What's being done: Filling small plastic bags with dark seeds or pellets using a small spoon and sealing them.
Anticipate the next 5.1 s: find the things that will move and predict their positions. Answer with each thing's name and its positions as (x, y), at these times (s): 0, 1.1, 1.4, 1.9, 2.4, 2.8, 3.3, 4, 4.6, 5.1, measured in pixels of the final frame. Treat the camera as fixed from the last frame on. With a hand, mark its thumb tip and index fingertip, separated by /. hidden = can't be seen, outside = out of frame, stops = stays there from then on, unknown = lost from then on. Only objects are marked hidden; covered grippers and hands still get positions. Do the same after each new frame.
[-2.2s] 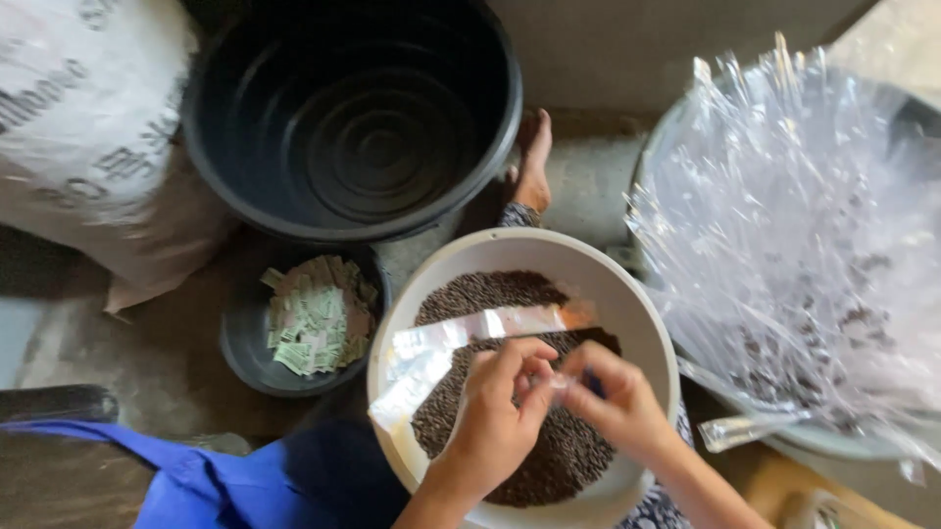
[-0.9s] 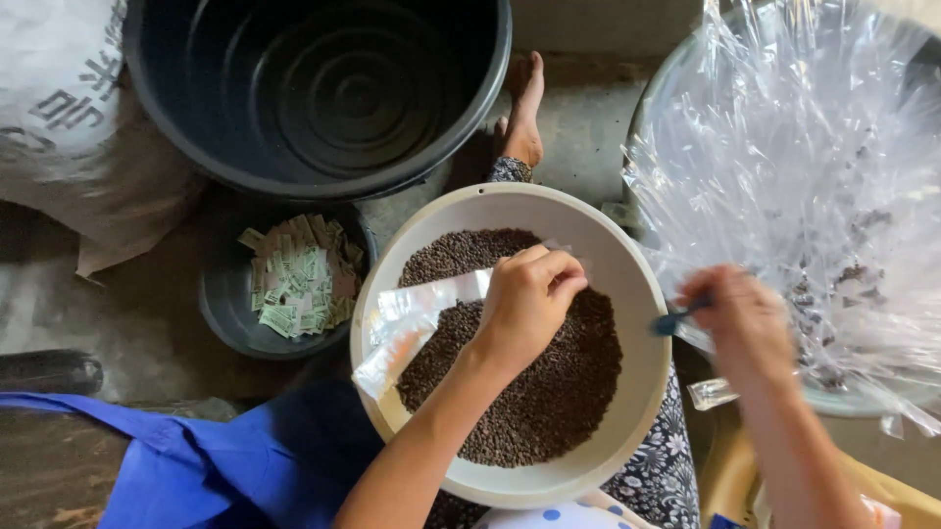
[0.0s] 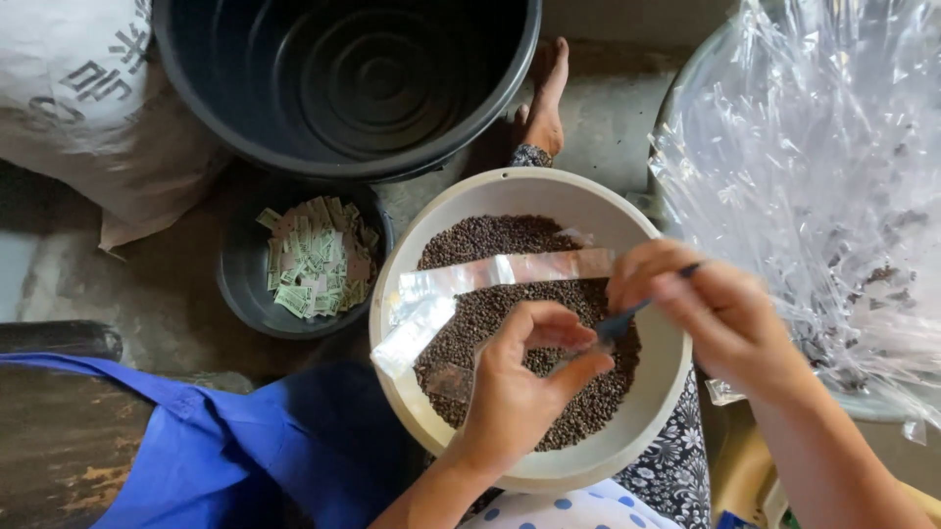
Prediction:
small blue spoon: (641, 304) (613, 320) (607, 324) (621, 332) (665, 330) (695, 328) hidden hidden hidden (609, 307)
small clear plastic bag: (566, 357) (572, 349) (565, 324) (569, 342) (740, 305) hidden hidden hidden hidden hidden
small clear plastic bag: hidden hidden hidden hidden hidden (595, 282) (532, 365) (528, 339) (551, 302) (568, 324)
left hand: (609, 373)/(577, 325) (541, 348)/(560, 329) (566, 325)/(563, 315) (584, 376)/(581, 329) (596, 234)/(602, 254) (596, 282)/(600, 275) (562, 389)/(497, 350) (545, 317)/(513, 286) (518, 268)/(521, 265) (560, 314)/(575, 313)
right hand: (655, 286)/(628, 300) (589, 369)/(590, 372) (573, 318)/(575, 315) (588, 330)/(582, 305) (781, 295)/(776, 292) (735, 288)/(707, 295) (538, 318)/(541, 315) (585, 355)/(575, 343) (601, 353)/(589, 351) (581, 308)/(594, 304)

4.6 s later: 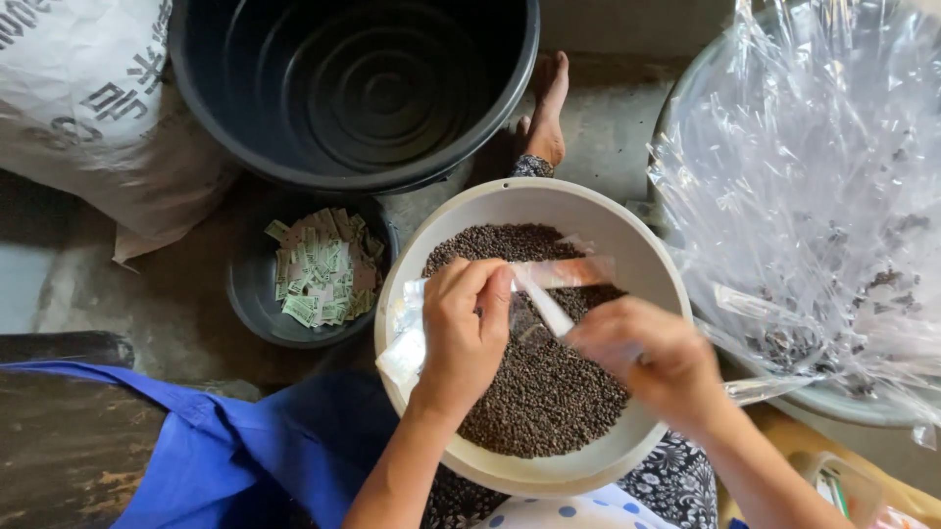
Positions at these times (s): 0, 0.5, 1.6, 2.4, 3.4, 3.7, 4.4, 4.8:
small blue spoon: hidden (603, 310) hidden hidden hidden (715, 301) (610, 317) (639, 322)
small clear plastic bag: (544, 306) (562, 327) (615, 247) hidden hidden hidden hidden hidden
small clear plastic bag: hidden hidden hidden (591, 354) (594, 307) (617, 310) (580, 334) (590, 333)
left hand: (511, 273)/(514, 270) (553, 318)/(566, 316) (549, 185)/(549, 182) (597, 387)/(565, 365) (605, 327)/(577, 299) (579, 345)/(582, 364) (575, 336)/(590, 336) (582, 361)/(574, 344)
right hand: (594, 356)/(582, 354) (575, 312)/(589, 308) (698, 335)/(680, 329) (556, 335)/(544, 317) (557, 359)/(546, 335) (669, 287)/(660, 287) (582, 310)/(588, 315) (615, 336)/(599, 326)

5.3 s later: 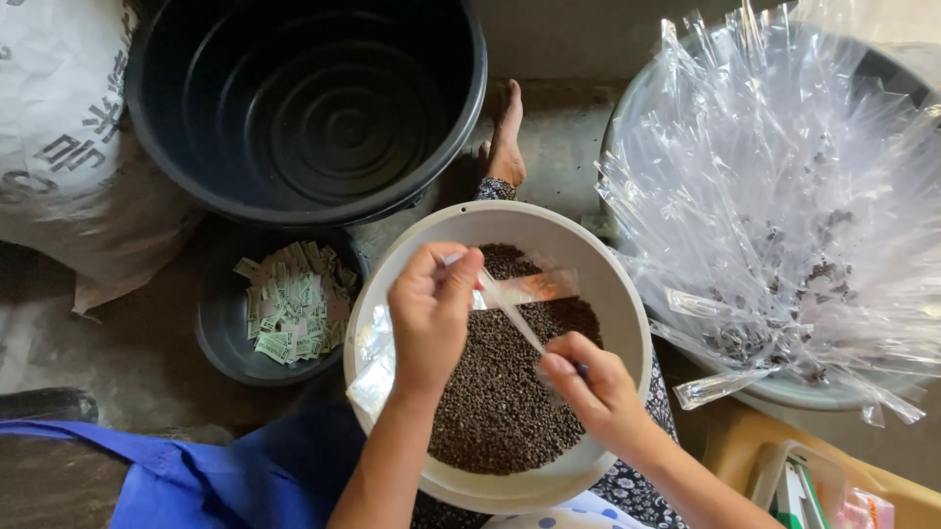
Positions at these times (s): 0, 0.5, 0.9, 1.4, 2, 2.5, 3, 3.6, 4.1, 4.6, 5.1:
small blue spoon: (578, 369) (573, 340) (570, 318) (527, 328) (576, 329) (637, 331) (564, 326) (578, 336) (593, 331) (608, 326) (514, 333)
small clear plastic bag: (512, 314) (695, 257) hidden hidden hidden hidden hidden hidden hidden hidden hidden
small clear plastic bag: hidden hidden (556, 289) (468, 383) (514, 314) (548, 329) (536, 354) (538, 338) hidden hidden hidden
small clear plastic bag: hidden hidden hidden hidden hidden hidden hidden hidden hidden (556, 299) (447, 380)
left hand: (478, 260)/(480, 267) (552, 297)/(562, 291) (546, 290)/(551, 295) (498, 399)/(454, 392) (508, 318)/(471, 304) (511, 334)/(511, 334) (530, 355)/(541, 360) (551, 373)/(542, 343) (523, 225)/(520, 208) (562, 295)/(557, 296) (485, 400)/(414, 380)
right hand: (550, 365)/(541, 371) (763, 278)/(772, 276) (582, 297)/(564, 268) (527, 315)/(524, 340) (502, 392)/(490, 381) (599, 339)/(593, 336) (540, 327)/(554, 327) (548, 336)/(549, 328) (703, 325)/(690, 308) (630, 294)/(607, 284) (510, 365)/(500, 360)

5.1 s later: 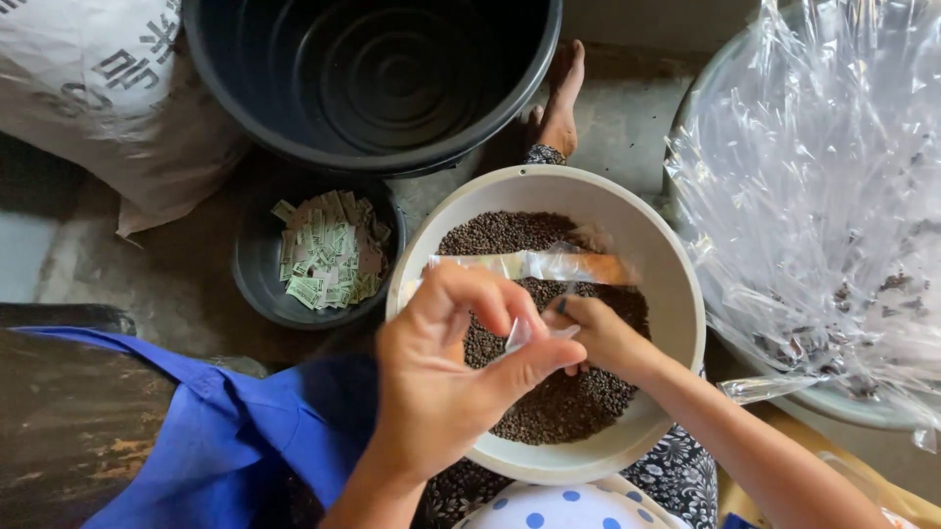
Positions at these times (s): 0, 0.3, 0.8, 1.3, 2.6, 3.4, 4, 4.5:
small blue spoon: (560, 307) (615, 316) (614, 354) (613, 390) (626, 398) (650, 330) (598, 314) (696, 279)
small clear plastic bag: (532, 336) (565, 378) (563, 316) (555, 314) (531, 313) hidden hidden hidden
small clear plastic bag: hidden hidden hidden hidden hidden (632, 267) (576, 340) (606, 377)
left hand: (567, 362)/(500, 333) (594, 394)/(573, 363) (610, 326)/(595, 313) (546, 284)/(556, 268) (474, 240)/(472, 241) (626, 266)/(626, 263) (593, 352)/(524, 314) (631, 340)/(616, 313)
right hand: (553, 339)/(543, 333) (615, 289)/(604, 317) (590, 337)/(574, 307) (627, 386)/(562, 363) (584, 385)/(583, 393) (674, 294)/(651, 271) (605, 340)/(590, 338) (721, 264)/(689, 275)

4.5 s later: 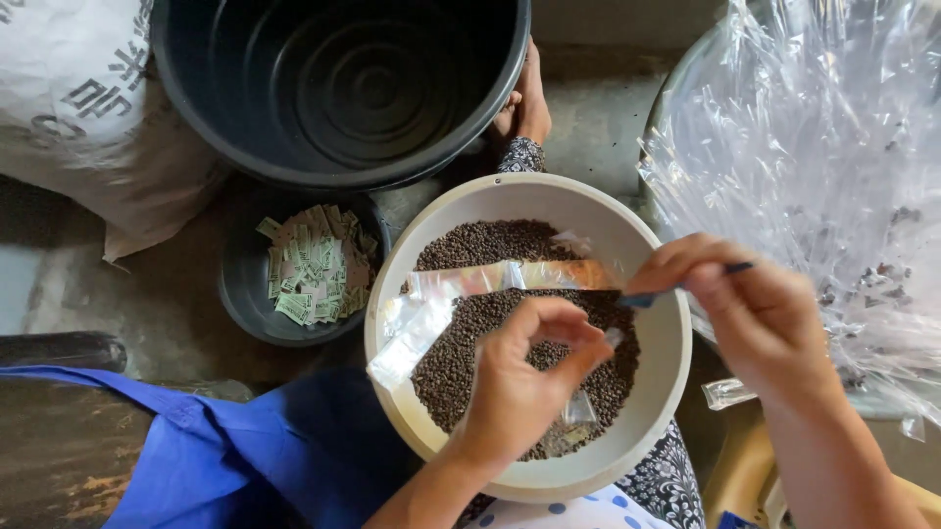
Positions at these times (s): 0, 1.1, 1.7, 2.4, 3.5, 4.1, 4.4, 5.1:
small blue spoon: (669, 288) (576, 415) (589, 393) (603, 370) (714, 316) (565, 325) (619, 329) (713, 280)
small clear plastic bag: (582, 389) (543, 367) (567, 368) (557, 372) hidden hidden hidden hidden
small clear plastic bag: hidden hidden hidden hidden (580, 262) (482, 385) (499, 370) (601, 313)
left hand: (608, 351)/(590, 325) (527, 303)/(537, 282) (560, 366)/(568, 360) (544, 352)/(545, 347) (598, 275)/(597, 267) (511, 365)/(453, 355) (598, 401)/(576, 373) (563, 350)/(568, 375)
right hand: (693, 272)/(662, 284) (564, 408)/(540, 394) (588, 392)/(589, 390) (580, 388)/(576, 407) (747, 278)/(719, 282) (563, 328)/(561, 343) (623, 305)/(616, 330) (670, 277)/(663, 278)

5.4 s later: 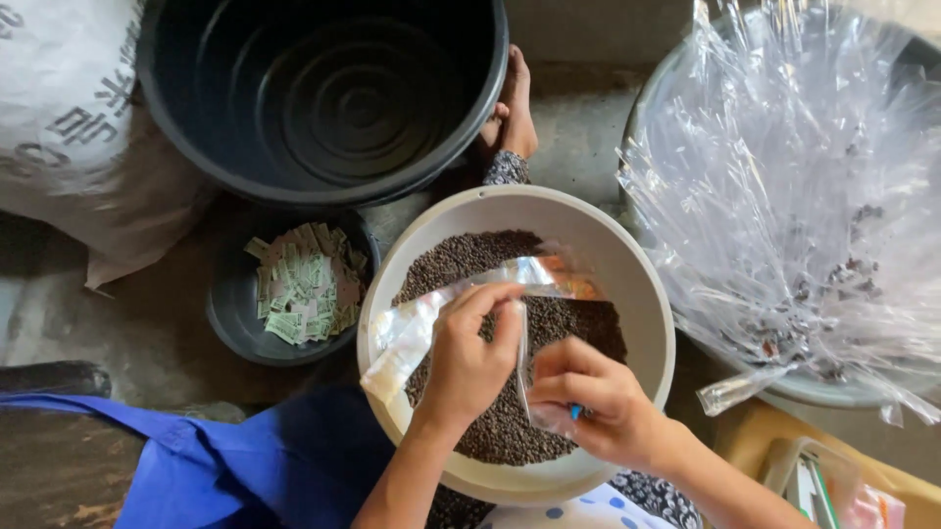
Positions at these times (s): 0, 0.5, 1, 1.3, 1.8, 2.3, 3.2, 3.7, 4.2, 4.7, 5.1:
small blue spoon: (575, 411) (582, 305) (578, 349) hidden hidden hidden (634, 290) (617, 313) (604, 330) (620, 334) (582, 361)
small clear plastic bag: (525, 360) (551, 336) (541, 360) (551, 341) hidden hidden hidden hidden hidden hidden hidden
small clear plastic bag: hidden hidden hidden hidden hidden (575, 288) (557, 334) (599, 343) (569, 362) (578, 354) (534, 323)
left hand: (512, 312)/(524, 289) (536, 349)/(545, 338) (534, 341)/(535, 333) (546, 321)/(549, 330) (592, 264)/(600, 281) (570, 295)/(580, 278) (568, 358)/(551, 328) (581, 379)/(586, 387) (544, 366)/(567, 360) (566, 377)/(557, 352) (505, 296)/(516, 305)
right hand: (536, 414)/(529, 402) (555, 309)/(566, 314) (565, 364)/(564, 378) (560, 325)/(547, 319) (810, 260)/(800, 267) (571, 309)/(558, 281) (656, 278)/(633, 284) (632, 333)/(623, 330) (590, 344)/(573, 317) (600, 348)/(581, 343) (554, 357)/(550, 360)

